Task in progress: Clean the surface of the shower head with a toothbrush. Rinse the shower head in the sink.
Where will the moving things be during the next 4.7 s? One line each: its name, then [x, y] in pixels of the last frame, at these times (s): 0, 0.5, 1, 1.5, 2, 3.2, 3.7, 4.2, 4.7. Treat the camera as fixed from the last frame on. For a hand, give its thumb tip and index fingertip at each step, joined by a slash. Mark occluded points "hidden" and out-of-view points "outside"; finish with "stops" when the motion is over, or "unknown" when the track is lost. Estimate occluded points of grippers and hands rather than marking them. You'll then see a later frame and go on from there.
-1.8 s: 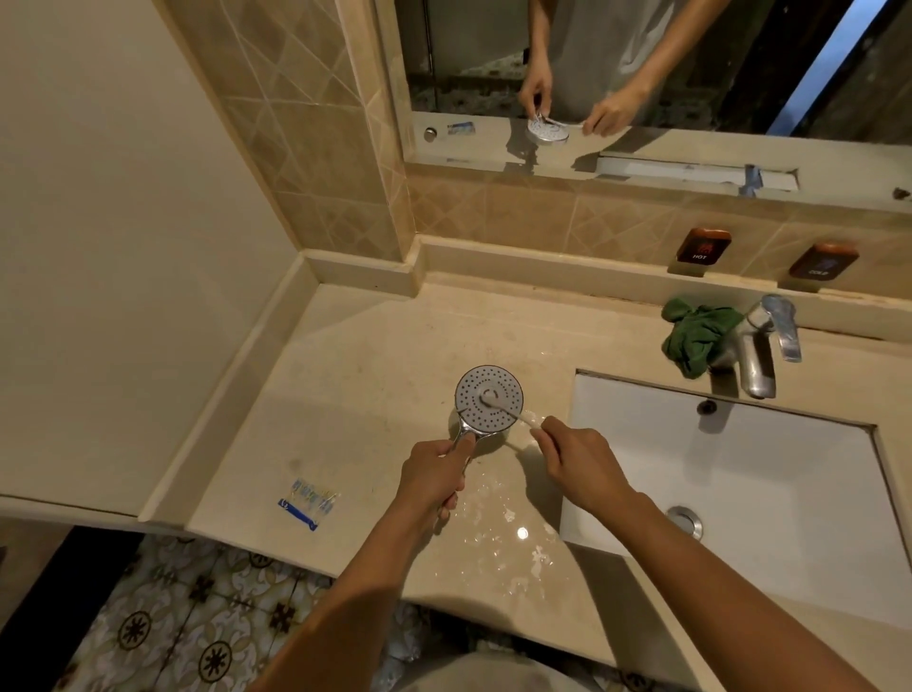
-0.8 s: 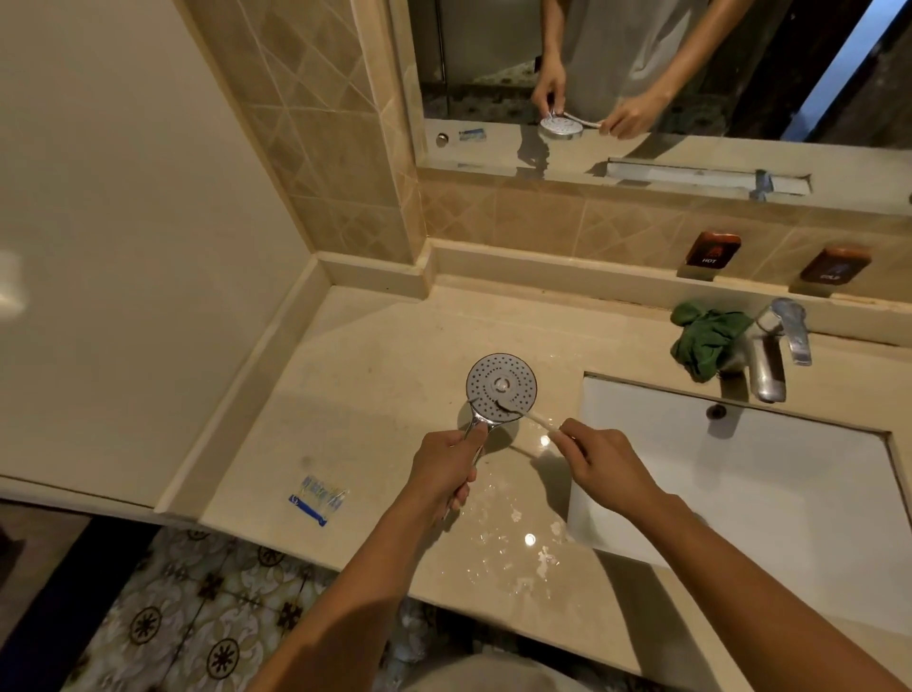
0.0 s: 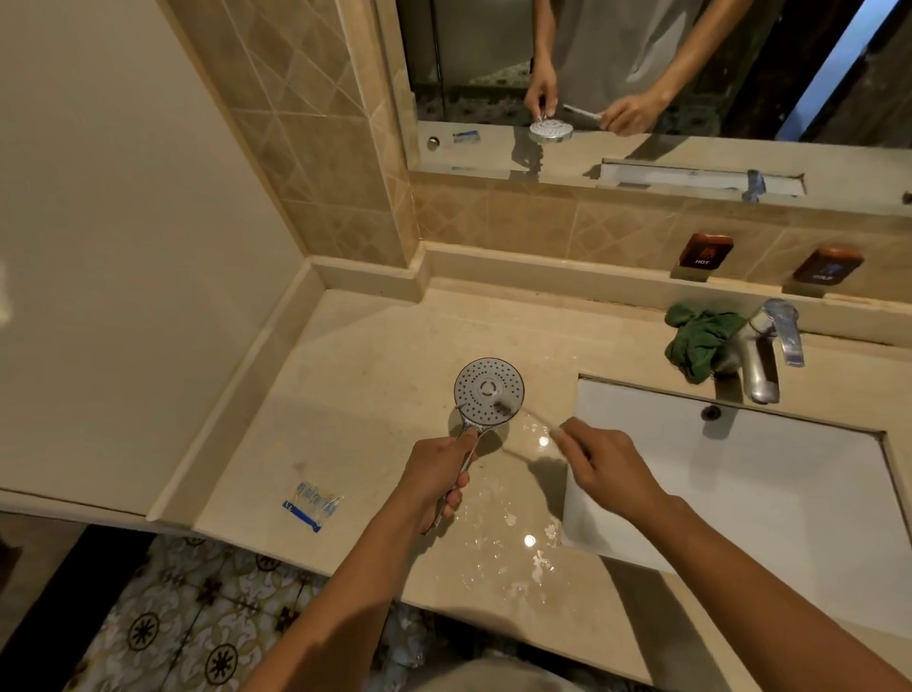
chrome handheld shower head: [483, 407] [477, 408] [474, 416] [458, 423] [402, 425] [573, 434] [685, 434] [699, 447] [717, 453]
clear toothbrush: [536, 419] [548, 400] [499, 430] [480, 425] [502, 433] [493, 454] stops
left hand: [474, 428]/[476, 458] [470, 426]/[467, 459] [459, 435]/[454, 471] [441, 438]/[439, 467] [387, 441]/[387, 479] [562, 449]/[566, 490] [677, 447]/[670, 486] [690, 462]/[686, 493] [712, 466]/[705, 497]
right hand: [556, 434]/[562, 449] [560, 416]/[565, 434] [518, 441]/[529, 459] [488, 429]/[496, 447] [512, 445]/[512, 463] [741, 371]/[722, 390] [779, 343]/[775, 352] [786, 325]/[770, 342] [730, 468]/[729, 493]

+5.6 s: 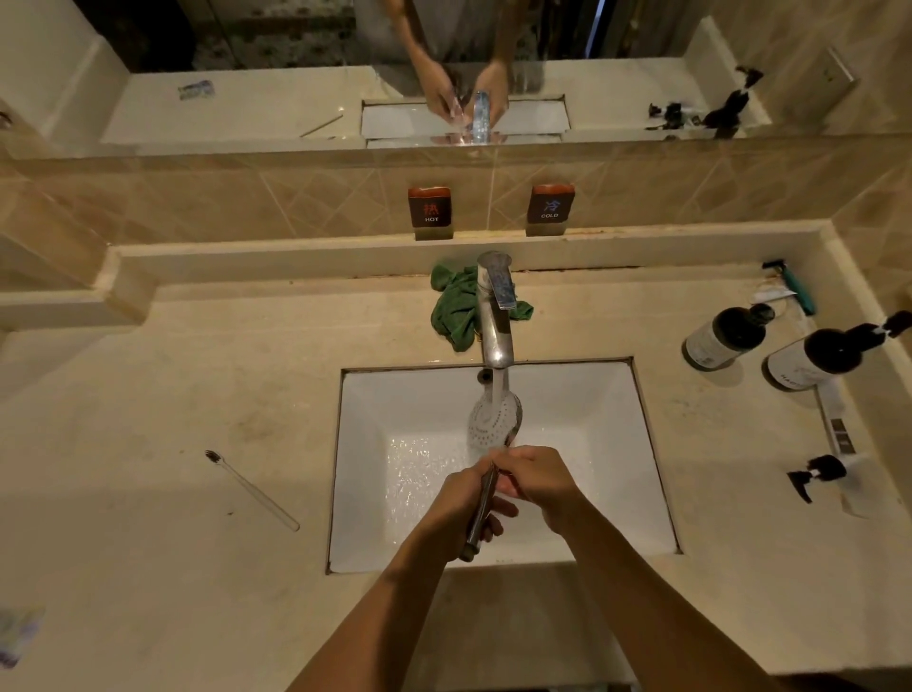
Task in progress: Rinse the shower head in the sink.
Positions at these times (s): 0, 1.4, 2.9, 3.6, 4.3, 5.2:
chrome handheld shower head: [494, 432] [502, 432] [484, 427] [480, 421] [542, 378] [488, 316]
left hand: [493, 453]/[509, 491] [496, 456]/[512, 495] [476, 451]/[486, 476] [471, 450]/[478, 464] [530, 426]/[536, 410] [473, 412]/[482, 400]
right hand: [490, 452]/[492, 473] [501, 448]/[503, 474] [497, 285]/[491, 298] [511, 374]/[517, 409] [554, 399]/[551, 378] [466, 397]/[462, 363]

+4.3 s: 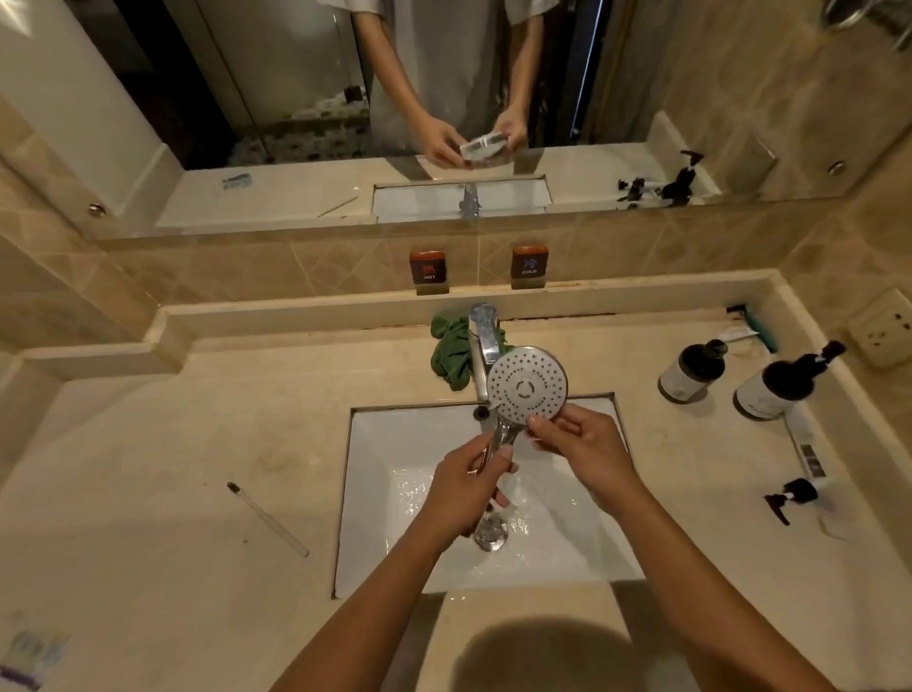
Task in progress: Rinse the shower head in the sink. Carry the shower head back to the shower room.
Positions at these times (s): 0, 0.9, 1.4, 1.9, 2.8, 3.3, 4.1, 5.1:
chrome handheld shower head: [520, 402] [467, 345] [532, 412] outside hidden hidden hidden hidden
left hand: [510, 443]/[517, 431] [458, 425]/[466, 416] [486, 500]/[505, 480] outside unknown
right hand: [531, 421]/[529, 403] [449, 409]/[447, 382] [484, 470]/[488, 451] outside unknown

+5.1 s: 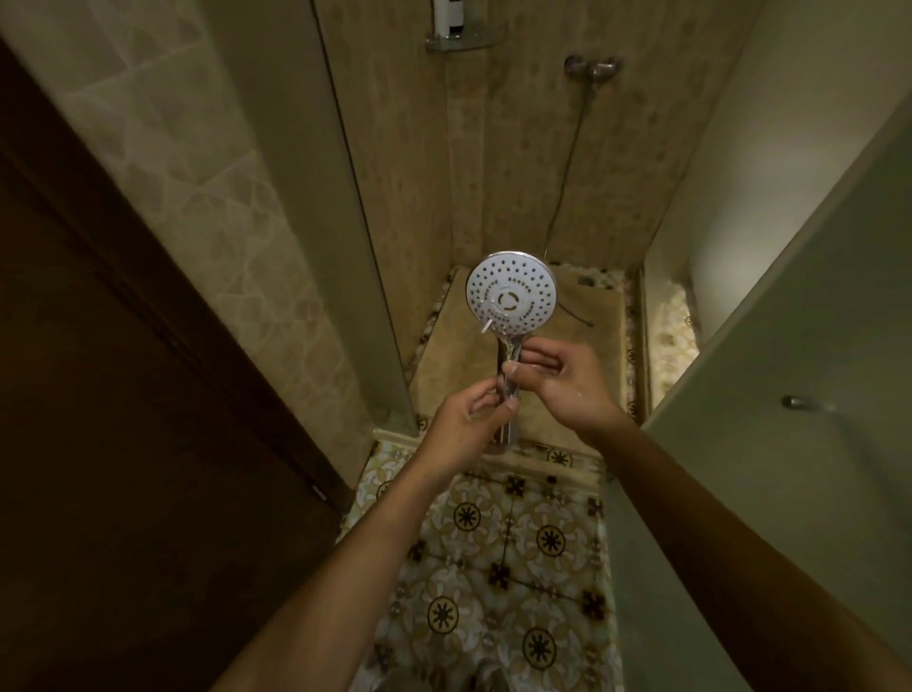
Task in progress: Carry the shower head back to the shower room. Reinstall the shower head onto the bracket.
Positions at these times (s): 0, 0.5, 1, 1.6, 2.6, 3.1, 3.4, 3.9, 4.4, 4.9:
chrome handheld shower head: [510, 317] [506, 248] [486, 183] [531, 145] [615, 87] [614, 76] [643, 90] [690, 119] [672, 206] [610, 305]
left hand: [518, 398]/[518, 374] [505, 310]/[509, 296] [480, 235]/[486, 226] [528, 187]/[531, 178] [607, 128]/[608, 126] [594, 114]/[600, 107] [607, 122]/[614, 113] [612, 169]/[612, 173] [597, 226]/[593, 232] [584, 308]/[585, 311]
right hand: [507, 372]/[505, 366] [499, 286]/[495, 279] [478, 213]/[477, 204] [526, 168]/[526, 166] [609, 104]/[606, 96] [599, 92]/[605, 100] [624, 98]/[630, 98] [674, 129]/[678, 126] [654, 212]/[659, 205] [596, 303]/[597, 301]

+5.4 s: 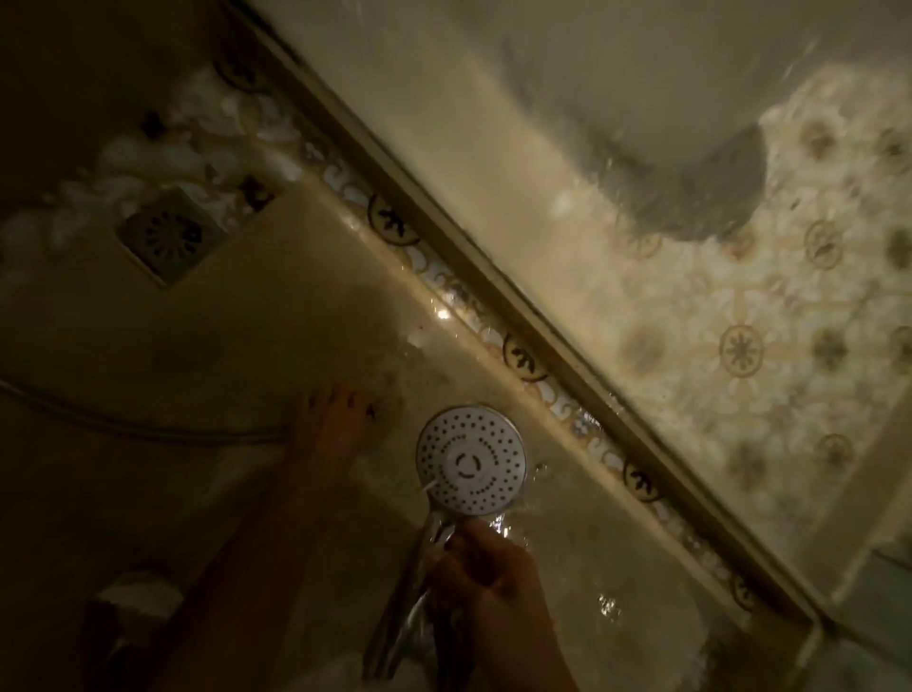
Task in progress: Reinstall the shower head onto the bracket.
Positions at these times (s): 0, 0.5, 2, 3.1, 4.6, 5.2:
left hand: [355, 419]/[355, 401] [173, 412]/[216, 454] unknown

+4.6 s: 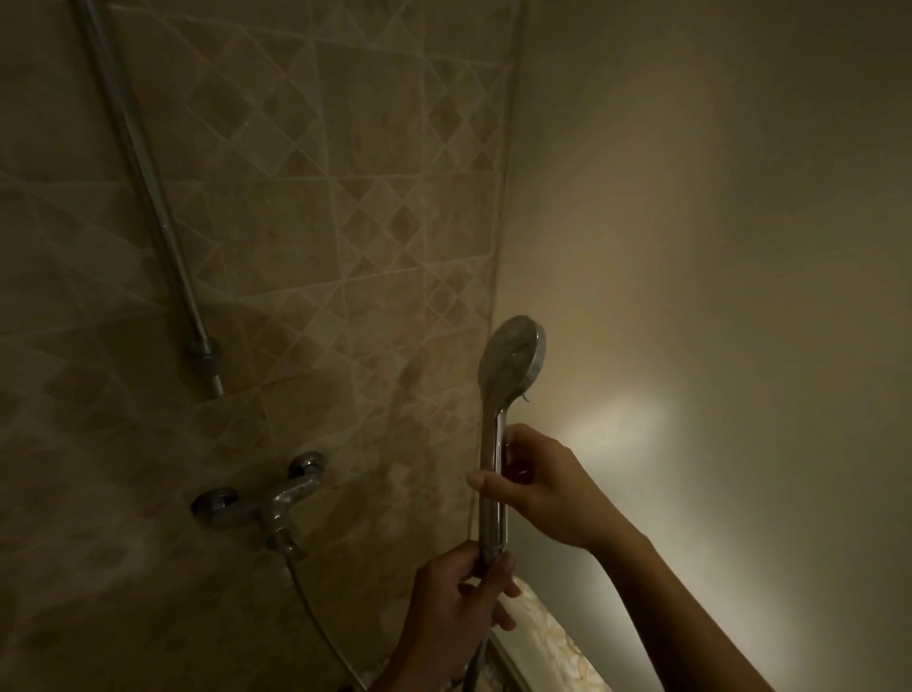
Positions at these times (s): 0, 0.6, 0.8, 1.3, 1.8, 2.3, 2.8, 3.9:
chrome handheld shower head: [503, 388] [518, 396] [515, 390] [494, 392] [516, 400] [511, 402] [538, 426] [512, 418]
left hand: [508, 552]/[512, 569] [502, 554]/[502, 569] [496, 551]/[499, 565] [504, 553]/[502, 571] [500, 560]/[503, 581] [506, 567]/[507, 593] [506, 581]/[509, 602] [507, 577]/[509, 589]
right hand: [469, 472]/[480, 452] [466, 473]/[482, 469] [492, 465]/[473, 443] [498, 461]/[474, 458] [482, 463]/[473, 460] [492, 467]/[486, 450] [481, 499]/[502, 470] [478, 499]/[492, 468]

